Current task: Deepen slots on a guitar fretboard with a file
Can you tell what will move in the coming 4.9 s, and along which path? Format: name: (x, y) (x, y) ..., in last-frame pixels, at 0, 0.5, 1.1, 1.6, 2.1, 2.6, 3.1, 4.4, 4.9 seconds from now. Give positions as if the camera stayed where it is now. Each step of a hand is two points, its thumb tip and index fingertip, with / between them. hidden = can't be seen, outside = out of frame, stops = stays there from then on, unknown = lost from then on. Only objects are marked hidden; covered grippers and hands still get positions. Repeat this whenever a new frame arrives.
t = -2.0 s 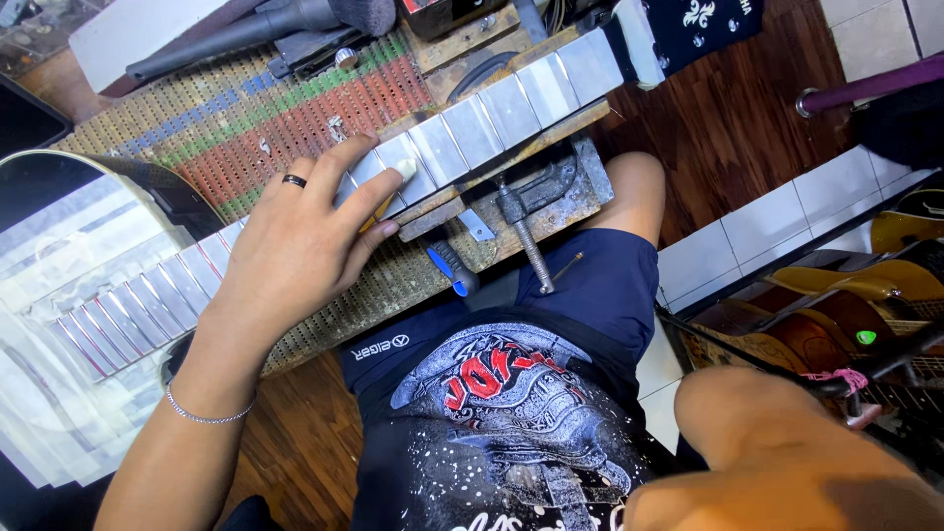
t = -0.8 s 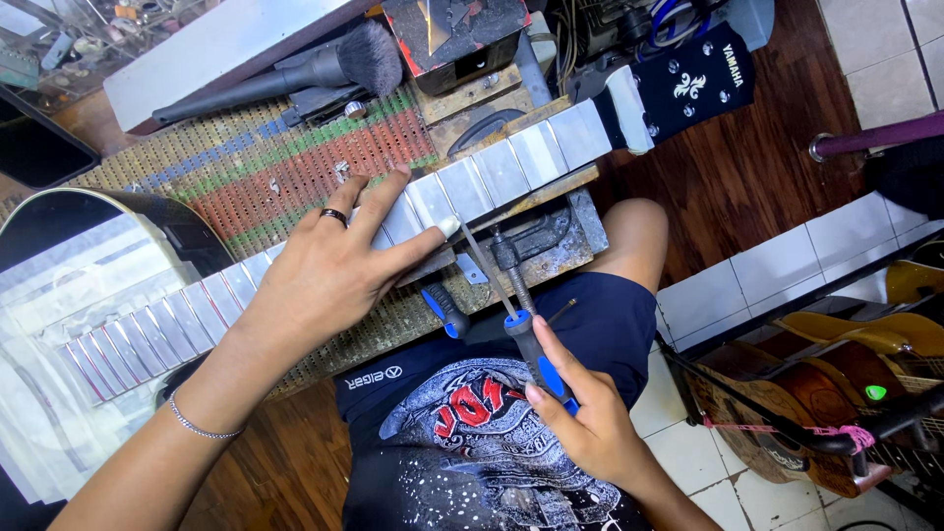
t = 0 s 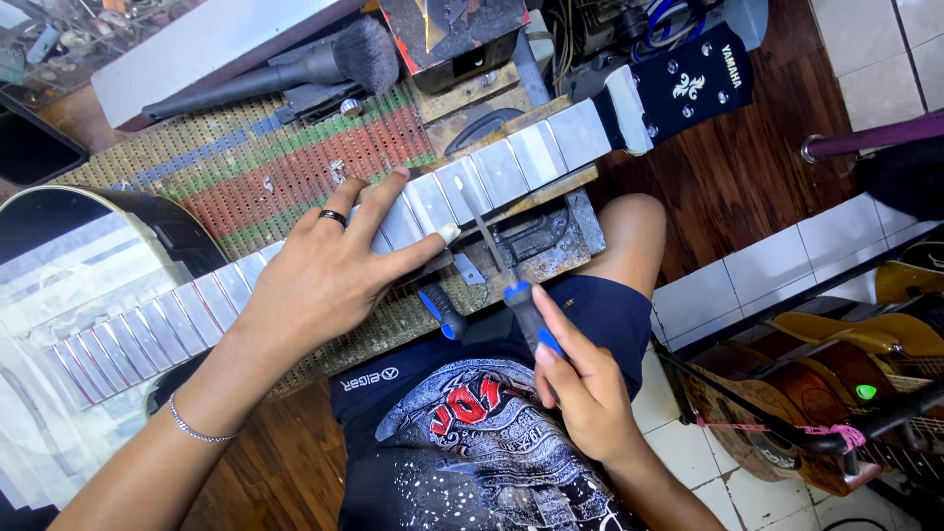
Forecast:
metal file with blue and grey handle: (515, 289) (492, 272) (500, 281) (494, 281) (484, 264) (485, 262) (484, 256) (503, 295) (499, 297)
left hand: (365, 257)/(434, 234) (368, 258)/(436, 232) (376, 252)/(436, 228) (388, 250)/(436, 222) (412, 249)/(431, 217) (420, 243)/(427, 208) (419, 245)/(429, 210) (415, 251)/(427, 209) (411, 249)/(425, 209)
right hand: (542, 351)/(536, 292) (521, 337)/(518, 276) (532, 344)/(524, 284) (519, 350)/(515, 287) (509, 332)/(506, 266) (511, 328)/(505, 264) (511, 327)/(507, 261) (527, 360)/(524, 293) (523, 361)/(520, 293)

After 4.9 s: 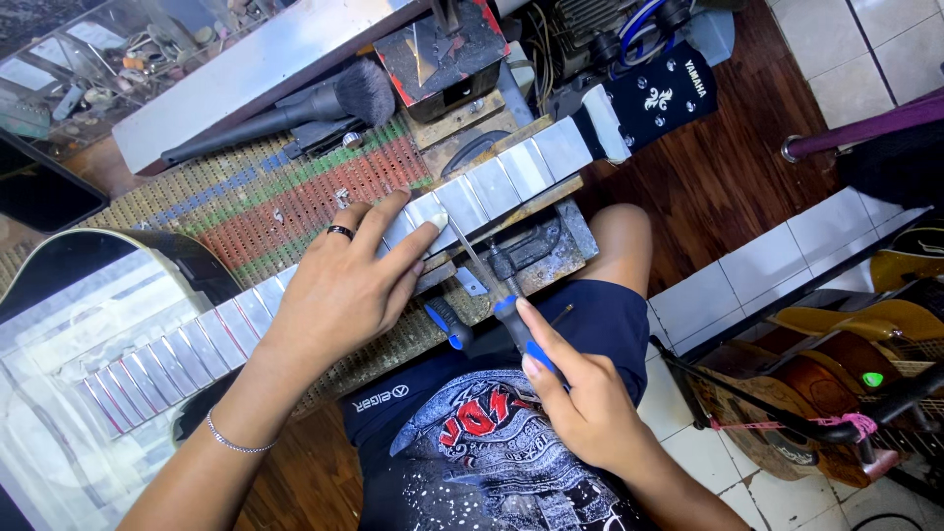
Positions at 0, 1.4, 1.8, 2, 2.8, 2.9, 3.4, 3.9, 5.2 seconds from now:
metal file with blue and grey handle: (501, 302) (501, 317) (512, 327) (508, 320) (509, 323) (510, 322) (479, 280) (492, 296) (489, 290)
left hand: (417, 263)/(427, 225) (414, 271)/(431, 248) (399, 276)/(436, 246) (399, 273)/(437, 244) (407, 271)/(436, 245) (406, 272)/(437, 246) (412, 270)/(434, 240) (416, 268)/(430, 236) (421, 266)/(432, 234)
right hand: (529, 360)/(521, 297) (524, 379)/(521, 330) (531, 385)/(524, 342) (527, 383)/(521, 336) (527, 378)/(525, 334) (526, 377)/(523, 333) (500, 342)/(493, 292) (508, 357)/(502, 305) (513, 351)/(507, 302)

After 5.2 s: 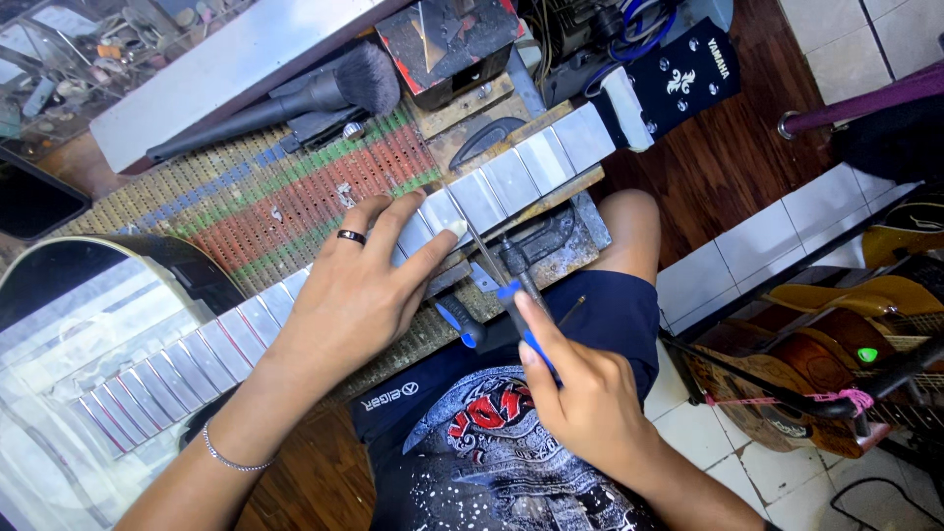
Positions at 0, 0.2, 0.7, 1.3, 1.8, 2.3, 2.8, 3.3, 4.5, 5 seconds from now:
metal file with blue and grey handle: (507, 289) (519, 304) (510, 299) (527, 322) (528, 320) (502, 278) (515, 301) (507, 287) (511, 290) (536, 323)
left hand: (435, 266)/(447, 232) (433, 267)/(446, 233) (429, 270)/(445, 234) (426, 271)/(443, 235) (415, 280)/(449, 243) (418, 282)/(452, 245) (427, 272)/(444, 237) (417, 278)/(439, 238) (426, 276)/(451, 244) (436, 267)/(447, 242)
right hand: (534, 353)/(528, 301) (538, 367)/(535, 312) (534, 366)/(530, 310) (547, 384)/(544, 329) (544, 379)/(543, 325) (525, 354)/(521, 299) (532, 365)/(525, 317) (524, 352)/(520, 301) (535, 359)/(533, 310) (554, 393)/(556, 339)

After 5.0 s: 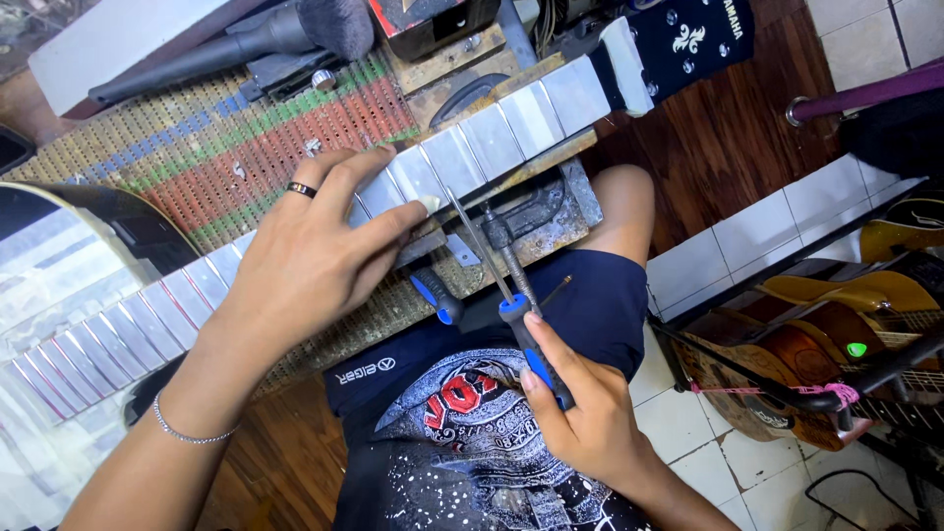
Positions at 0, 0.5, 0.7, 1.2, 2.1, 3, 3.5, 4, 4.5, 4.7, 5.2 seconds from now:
metal file with blue and grey handle: (512, 302) (509, 305) (511, 307) (501, 292) (498, 291) (505, 258) (513, 307) (505, 298) (507, 302) (493, 279) (515, 262)
left hand: (403, 236)/(416, 208) (394, 239)/(421, 209) (374, 236)/(423, 211) (375, 239)/(423, 208) (374, 241)/(424, 207) (387, 239)/(422, 208) (373, 244)/(426, 212) (369, 243)/(421, 210) (375, 244)/(424, 212) (373, 246)/(424, 211) (394, 241)/(419, 209)
right hand: (528, 377)/(533, 320) (530, 376)/(522, 324) (528, 373)/(524, 322) (519, 362)/(514, 308) (517, 360)/(513, 303) (521, 339)/(522, 276) (533, 378)/(531, 325) (524, 362)/(520, 310) (523, 366)/(519, 309) (513, 347)/(508, 289) (534, 341)/(534, 279)

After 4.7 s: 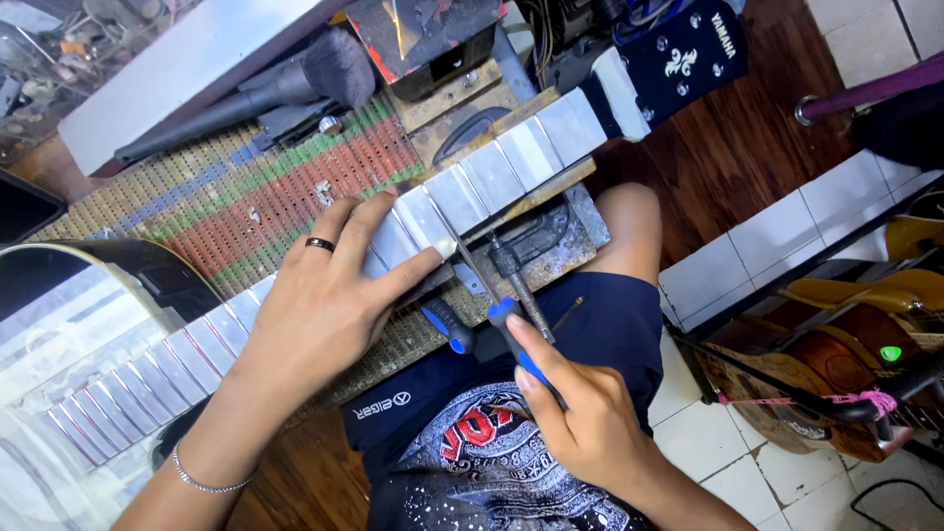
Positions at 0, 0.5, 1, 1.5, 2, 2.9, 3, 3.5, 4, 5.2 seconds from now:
metal file with blue and grey handle: (500, 307) (521, 288) (523, 331) (513, 319) (500, 302) (515, 326) (515, 327) (507, 314) (499, 304) (504, 296)
left hand: (381, 280)/(429, 244) (401, 275)/(424, 243) (396, 276)/(427, 242) (383, 277)/(427, 243) (381, 278)/(428, 243) (396, 274)/(428, 243) (399, 273)/(429, 241) (388, 276)/(427, 238) (390, 278)/(427, 239) (378, 277)/(434, 238)
right hand: (524, 374)/(516, 315) (545, 367)/(541, 304) (547, 400)/(540, 345) (533, 381)/(525, 333) (528, 372)/(522, 317) (538, 392)/(536, 338) (536, 391)/(535, 337) (532, 382)/(530, 320) (527, 374)/(523, 316) (540, 367)/(528, 305)

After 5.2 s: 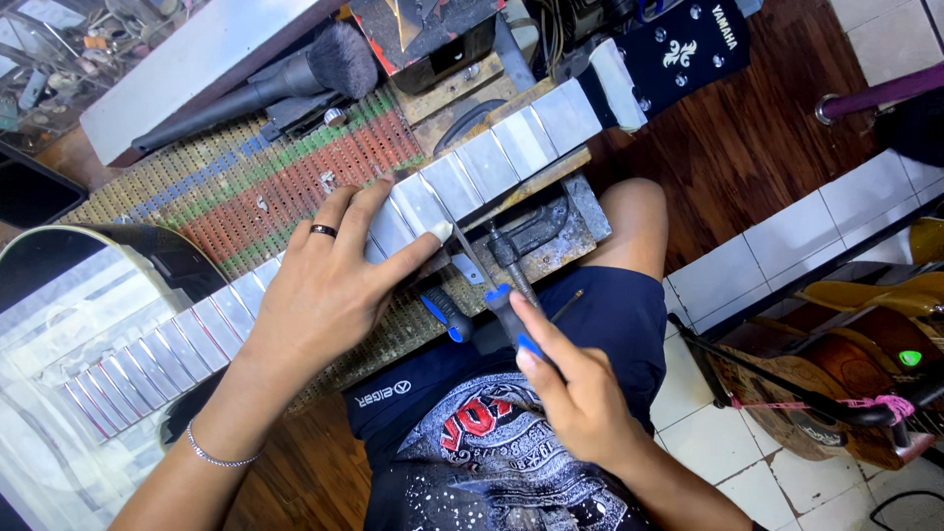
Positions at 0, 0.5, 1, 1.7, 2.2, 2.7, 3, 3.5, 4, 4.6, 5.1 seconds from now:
metal file with blue and grey handle: (496, 292) (505, 308) (504, 308) (521, 314) (495, 299) (512, 311) (500, 302) (520, 310) (517, 327) (497, 270) (514, 332)
left hand: (374, 272)/(427, 235) (379, 275)/(430, 235) (381, 276)/(429, 239) (399, 269)/(419, 231) (403, 269)/(419, 229) (402, 270)/(416, 225) (404, 267)/(418, 226) (402, 268)/(415, 225) (402, 255)/(395, 207) (401, 259)/(391, 202) (386, 273)/(423, 241)
right hand: (530, 361)/(520, 301) (534, 378)/(526, 319) (535, 379)/(525, 318) (565, 362)/(545, 309) (535, 362)/(521, 303) (549, 363)/(535, 310) (534, 360)/(522, 306) (563, 350)/(544, 309) (551, 364)/(538, 316) (539, 331)/(523, 274) (536, 393)/(516, 356)

